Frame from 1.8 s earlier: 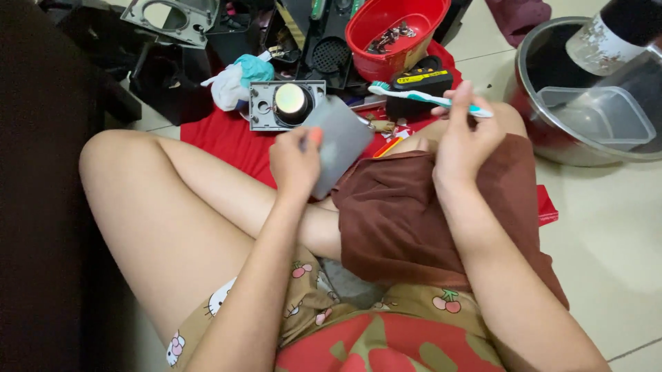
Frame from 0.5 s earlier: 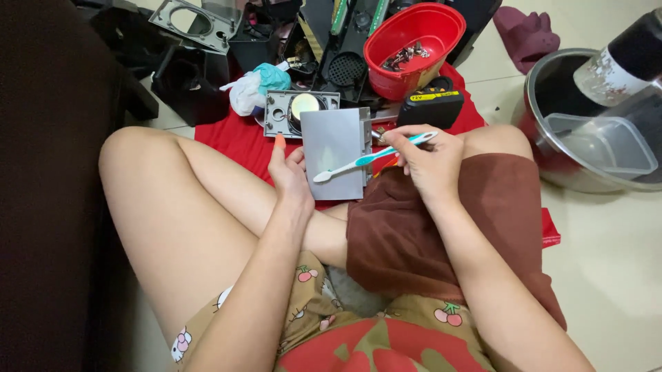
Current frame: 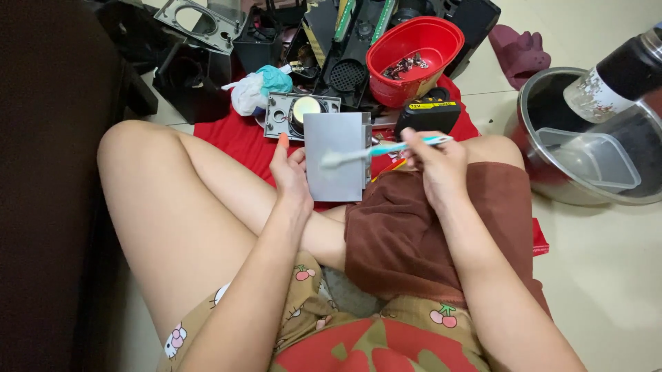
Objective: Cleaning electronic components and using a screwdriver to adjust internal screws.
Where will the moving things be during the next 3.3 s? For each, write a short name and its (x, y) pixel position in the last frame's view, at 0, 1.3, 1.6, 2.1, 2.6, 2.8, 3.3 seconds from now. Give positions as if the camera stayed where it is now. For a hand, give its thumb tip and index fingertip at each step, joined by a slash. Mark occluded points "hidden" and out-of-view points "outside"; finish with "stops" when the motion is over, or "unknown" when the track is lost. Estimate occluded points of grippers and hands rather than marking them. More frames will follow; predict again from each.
white and teal toothbrush: (387, 149) (413, 153) (416, 148) (413, 144) (413, 148) (416, 149) (410, 157)
left hand: (281, 133)/(315, 144) (277, 137)/(302, 138) (278, 136)/(297, 134) (268, 146)/(295, 143) (270, 142)/(294, 141) (290, 142)/(302, 146) (290, 141)/(301, 145)
right hand: (407, 130)/(411, 137) (449, 125)/(442, 133) (456, 127)/(444, 134) (456, 126)/(444, 134) (454, 124)/(443, 132) (452, 124)/(441, 132) (449, 123)/(439, 132)

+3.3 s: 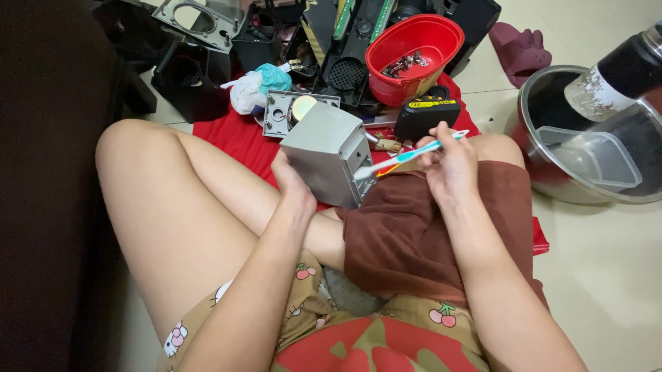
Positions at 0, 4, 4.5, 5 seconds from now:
white and teal toothbrush: (412, 155) (448, 150) (433, 143) (428, 134)
right hand: (451, 122)/(440, 130) (495, 110)/(456, 119) (473, 109)/(416, 123) (456, 106)/(412, 120)

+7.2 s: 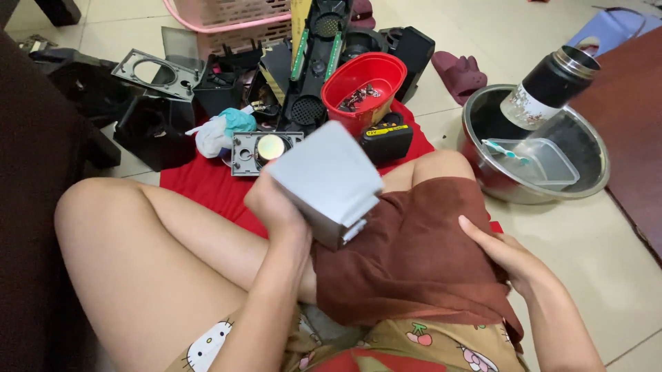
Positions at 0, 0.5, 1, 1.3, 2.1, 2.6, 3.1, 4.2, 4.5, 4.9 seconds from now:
gray plastic speaker housing: (327, 183) (379, 225) (371, 225) (389, 241) (361, 240) (362, 243) (367, 235) (377, 233) (393, 234) (389, 235)
brown cloth: (414, 256) (394, 221) (399, 262) (498, 190) (397, 249) (399, 246) (412, 249) (469, 255) (446, 268) (420, 270)
left hand: (276, 169)/(290, 165) (338, 149)/(343, 173) (385, 161)/(369, 197) (407, 199)/(400, 219) (366, 209)/(361, 228) (386, 213)/(374, 231) (404, 213)/(380, 167) (428, 249)/(412, 186) (444, 239)/(421, 173) (444, 248)/(427, 194)
right hand: (467, 222)/(466, 247) (401, 168)/(411, 148) (424, 138)/(406, 179) (626, 88)/(587, 76) (369, 188)/(355, 180) (384, 192)/(371, 184) (402, 215)/(395, 202) (469, 232)/(467, 209) (449, 228)/(434, 194) (456, 247)/(444, 223)

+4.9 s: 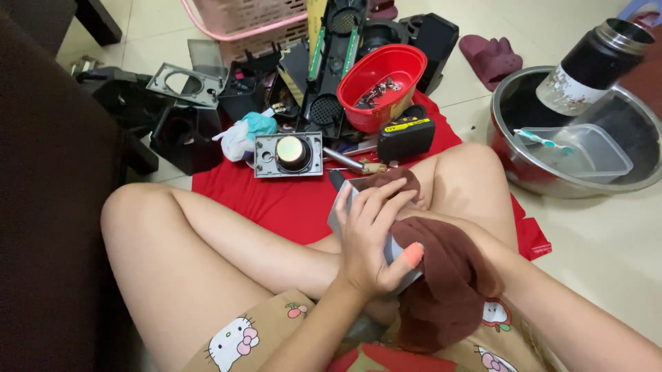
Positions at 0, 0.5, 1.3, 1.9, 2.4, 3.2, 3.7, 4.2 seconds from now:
gray plastic speaker housing: (376, 236) (364, 237) (375, 231) (409, 240) (381, 197) (381, 201) (374, 197) (314, 172)
brown cloth: (440, 269) (427, 261) (444, 264) (477, 261) (540, 186) (449, 223) (436, 218) (360, 234)
left hand: (429, 248)/(416, 192) (399, 231)/(388, 187) (430, 253)/(410, 187) (431, 216)/(425, 200) (328, 174)/(329, 201) (337, 171)/(339, 217) (354, 189)/(367, 198) (306, 188)/(318, 193)
right hand: (475, 244)/(462, 219) (415, 235)/(389, 216) (436, 250)/(418, 239) (465, 228)/(479, 198) (449, 185)/(435, 143) (430, 135)/(419, 144) (375, 179)/(380, 168) (321, 245)/(349, 196)

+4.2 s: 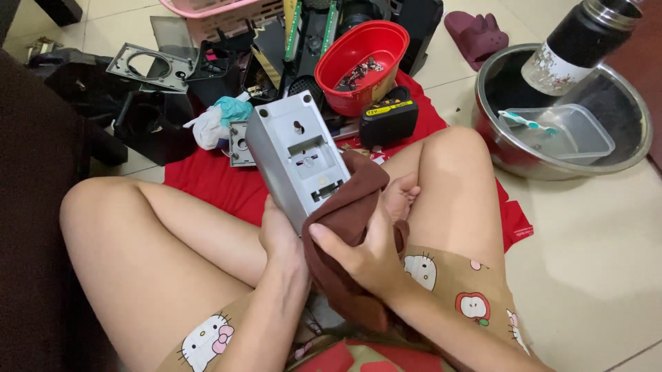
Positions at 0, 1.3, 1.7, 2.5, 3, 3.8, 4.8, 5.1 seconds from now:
gray plastic speaker housing: (298, 162) (365, 187) (376, 210) (386, 185) (331, 187) (320, 195) (342, 187) (341, 160)
brown cloth: (346, 227) (430, 207) (419, 221) (439, 207) (389, 226) (375, 192) (379, 218) (358, 216)
left hand: (289, 180)/(302, 184) (316, 181)/(338, 209) (331, 180)/(349, 207) (338, 165)/(344, 212) (292, 179)/(304, 189) (294, 178)/(306, 186) (310, 169)/(317, 183) (332, 171)/(332, 140)
right hand: (306, 240)/(335, 188) (450, 147)/(439, 137) (340, 164)/(337, 148) (426, 126)/(419, 128) (346, 164)/(366, 119) (307, 204)/(328, 186) (337, 183)/(357, 191) (294, 250)/(281, 204)

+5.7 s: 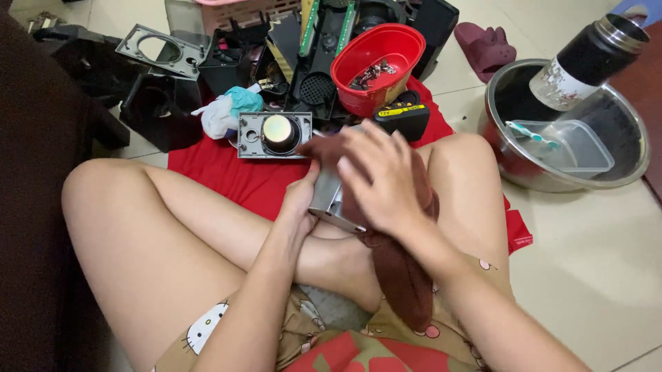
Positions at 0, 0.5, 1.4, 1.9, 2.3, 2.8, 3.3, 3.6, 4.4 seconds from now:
gray plastic speaker housing: (333, 192) (356, 187) (357, 168) (339, 200) (340, 199) (340, 207) (344, 216) stops
brown cloth: (393, 222) (404, 213) (385, 218) (386, 226) (391, 221) (390, 227) (397, 233) (405, 224) (398, 230)
left hand: (316, 166)/(323, 181) (324, 161)/(330, 182) (321, 163)/(328, 176) (323, 167)/(328, 184) (323, 167)/(326, 186) (323, 166)/(329, 185) (335, 169)/(338, 190) (329, 169)/(333, 189) (322, 161)/(330, 192)
right hand: (342, 162)/(341, 146) (432, 120)/(416, 131) (301, 231)/(303, 204) (348, 130)/(352, 135) (352, 143)/(360, 131) (323, 156)/(333, 155) (336, 156)/(346, 158) (335, 181)/(336, 174) (329, 170)/(347, 161)

